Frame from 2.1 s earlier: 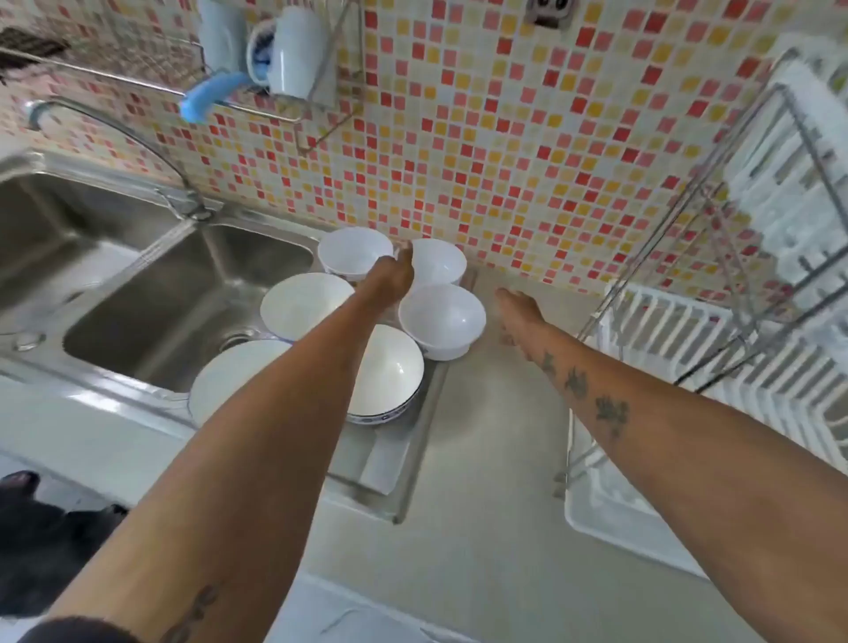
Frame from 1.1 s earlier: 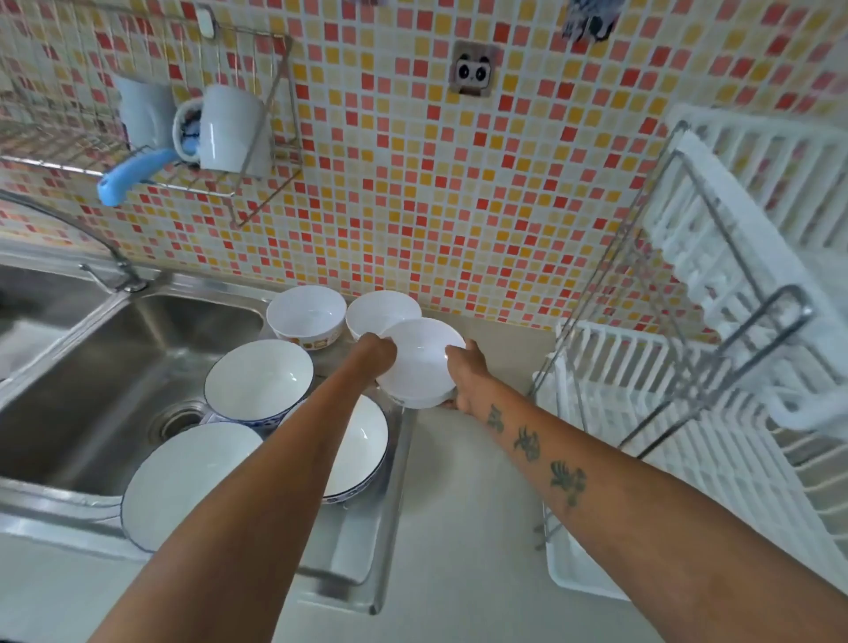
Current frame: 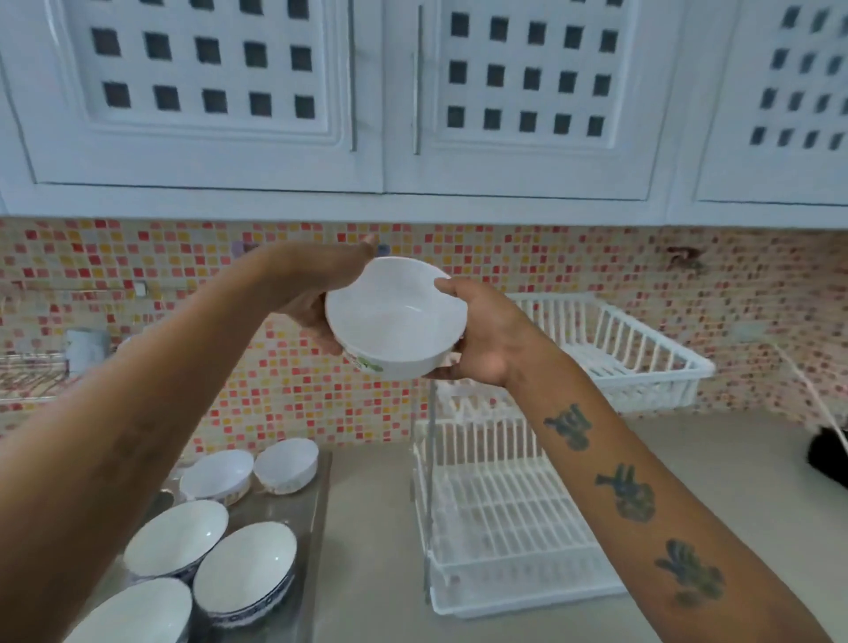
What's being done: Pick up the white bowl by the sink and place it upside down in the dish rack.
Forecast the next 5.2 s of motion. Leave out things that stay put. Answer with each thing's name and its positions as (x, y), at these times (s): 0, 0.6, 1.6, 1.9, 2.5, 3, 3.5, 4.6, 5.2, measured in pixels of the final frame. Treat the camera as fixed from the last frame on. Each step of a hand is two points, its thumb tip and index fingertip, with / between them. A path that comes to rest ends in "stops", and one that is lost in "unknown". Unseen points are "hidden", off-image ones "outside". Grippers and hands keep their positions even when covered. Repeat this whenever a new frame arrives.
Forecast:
white bowl with cartoon print: (395, 318) (627, 283) (608, 349) (605, 354) (593, 348) (596, 361) stops
left hand: (377, 239)/(374, 295) (578, 215)/(597, 281) (625, 372)/(574, 326) (623, 376)/(562, 337) (621, 365)/(566, 331) (618, 340)/(549, 309) (395, 287)/(373, 308) (225, 449)/(233, 470) (250, 454)/(254, 471)
right hand: (436, 291)/(427, 292) (672, 243)/(636, 247) (607, 340)/(594, 322) (609, 348)/(593, 332) (591, 347)/(586, 326) (584, 331)/(583, 311) (446, 263)/(431, 277) (296, 433)/(306, 452) (310, 440)/(316, 447)

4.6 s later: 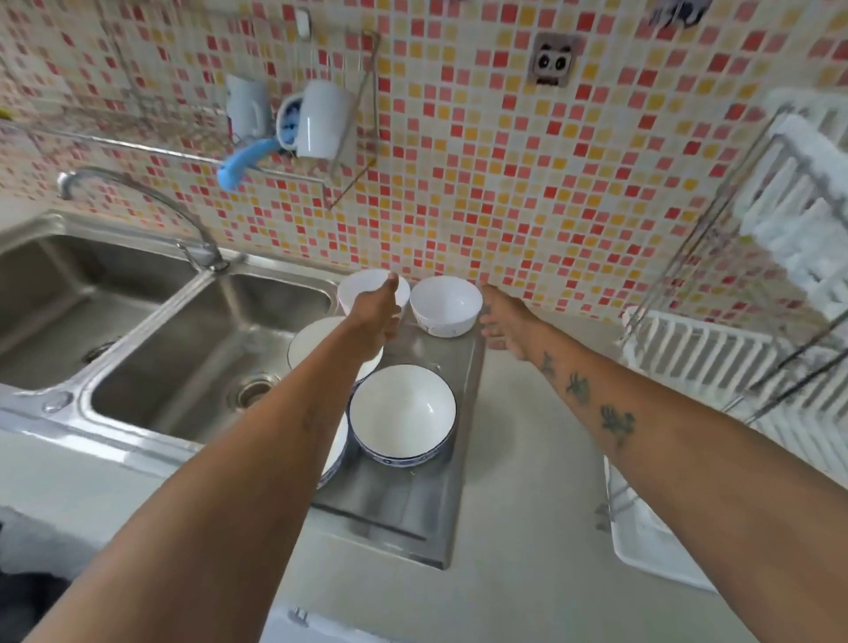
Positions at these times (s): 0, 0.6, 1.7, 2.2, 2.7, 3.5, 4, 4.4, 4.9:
white bowl with cartoon print: (445, 305) (445, 305) (463, 296) (486, 279) hidden outside outside outside outside
left hand: (395, 277)/(398, 302) (412, 284)/(412, 302) (418, 278)/(433, 297) (419, 243)/(432, 268) unknown
right hand: (479, 280)/(480, 304) (479, 286)/(481, 294) (496, 274)/(488, 283) (552, 289)/(544, 247) outside outside outside outside outside

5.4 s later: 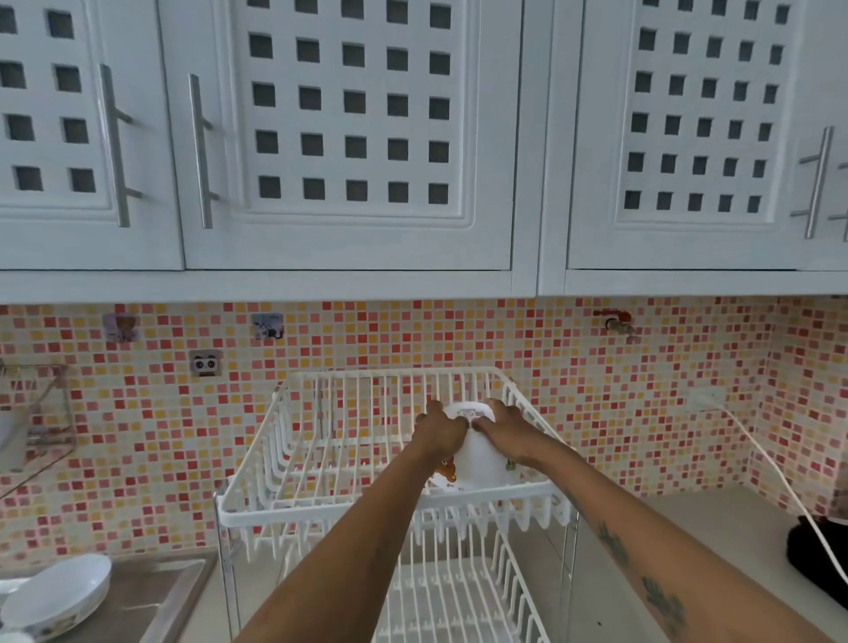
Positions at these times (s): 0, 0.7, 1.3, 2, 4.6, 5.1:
white bowl with colorful print: (57, 595) (57, 595) (57, 595) (57, 595) (252, 356) (469, 376)
left hand: (460, 415)/(436, 401) (302, 391)/(310, 399) outside outside (216, 321)/(283, 359) (486, 399)/(446, 355)
right hand: (474, 412)/(486, 395) (370, 368)/(372, 378) (1, 455)/(6, 464) (75, 532)/(84, 550) (348, 304)/(324, 311) (517, 332)/(492, 364)

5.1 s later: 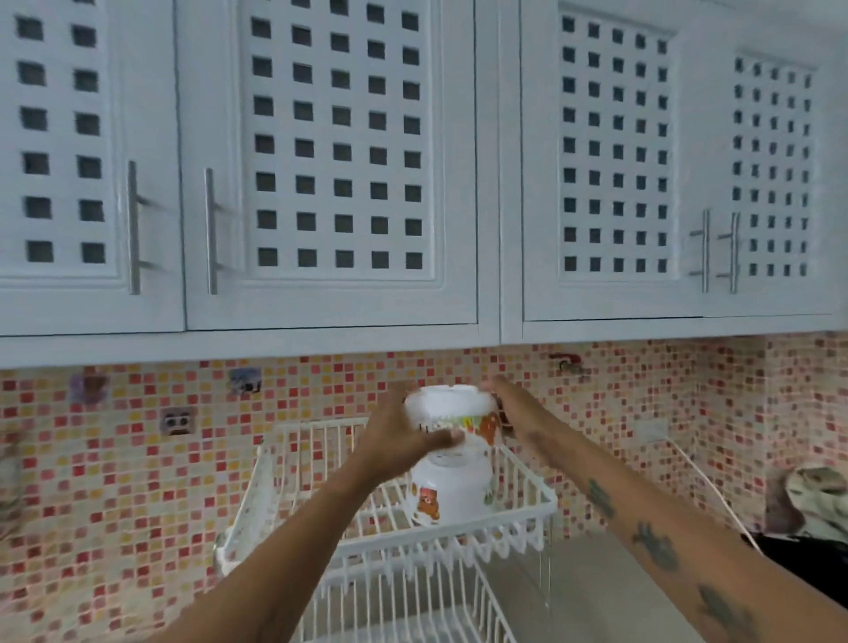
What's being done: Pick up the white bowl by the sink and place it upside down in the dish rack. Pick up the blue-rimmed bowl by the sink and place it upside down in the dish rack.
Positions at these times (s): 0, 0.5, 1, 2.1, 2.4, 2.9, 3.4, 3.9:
white bowl with colorful print: (452, 416) (451, 451) (455, 461) (443, 474) stops
left hand: (466, 436)/(429, 400) (469, 478)/(412, 405) (475, 489)/(420, 436) (373, 431)/(334, 425) (174, 437)/(168, 457) outside outside outside
right hand: (488, 377)/(468, 406) (467, 425)/(464, 415) (472, 438)/(467, 436) (417, 409)/(426, 397) (221, 437)/(219, 420) outside outside outside

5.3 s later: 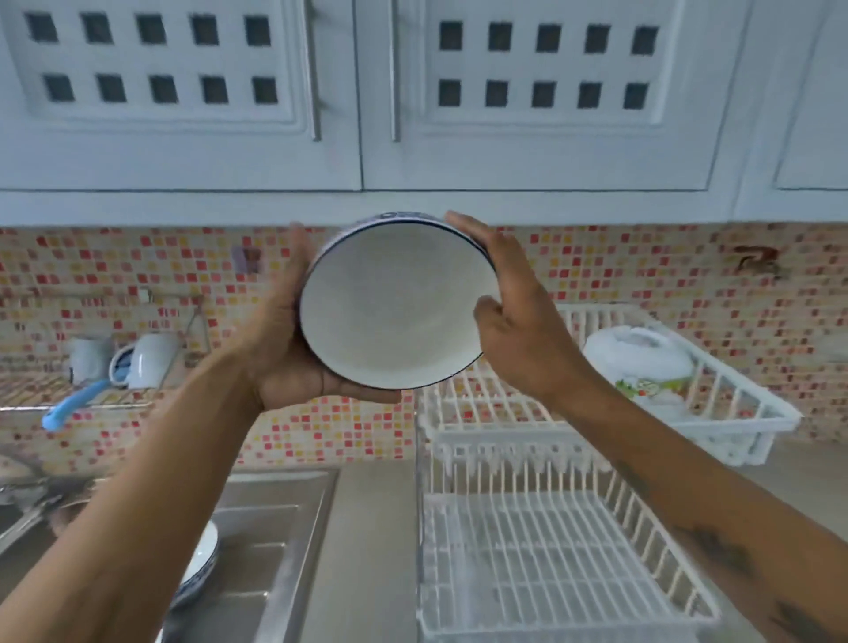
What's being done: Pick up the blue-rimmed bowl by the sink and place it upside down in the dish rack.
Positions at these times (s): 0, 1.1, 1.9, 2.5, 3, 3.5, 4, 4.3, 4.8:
blue-rimmed patterned bowl: (399, 302) (506, 390) (500, 395) (485, 394) stops
blue-rimmed floral bowl: outside outside outside outside outside outside outside outside (160, 566)
left hand: (306, 238)/(391, 284) (536, 412)/(473, 355) (533, 390)/(466, 339) (437, 342)/(384, 305) (111, 493)/(124, 504) (29, 611)/outside (31, 639)/outside (38, 631)/outside (100, 504)/(133, 531)
right hand: (487, 308)/(448, 218) (518, 361)/(508, 354) (493, 361)/(491, 341) (425, 297)/(418, 292) (189, 460)/(202, 456) (143, 607)/(130, 616) (129, 633)/outside (126, 632)/outside (198, 513)/(206, 532)

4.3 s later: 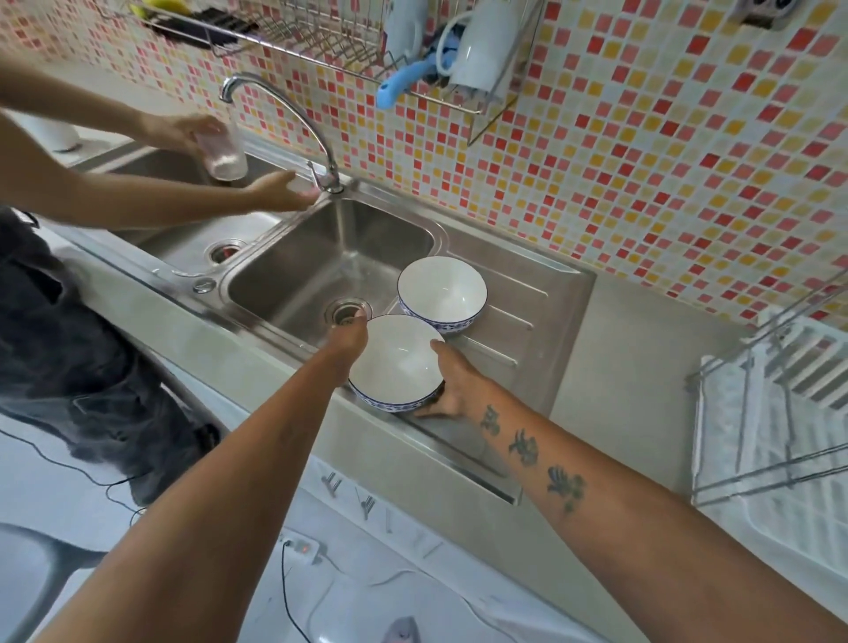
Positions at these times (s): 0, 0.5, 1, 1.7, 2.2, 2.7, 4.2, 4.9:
blue-rimmed floral bowl: (396, 362) (508, 318) hidden hidden hidden outside outside hidden
left hand: (363, 305)/(362, 324) (464, 224)/(461, 262) unknown
right hand: (426, 342)/(416, 358) (566, 283)/(542, 301) unknown

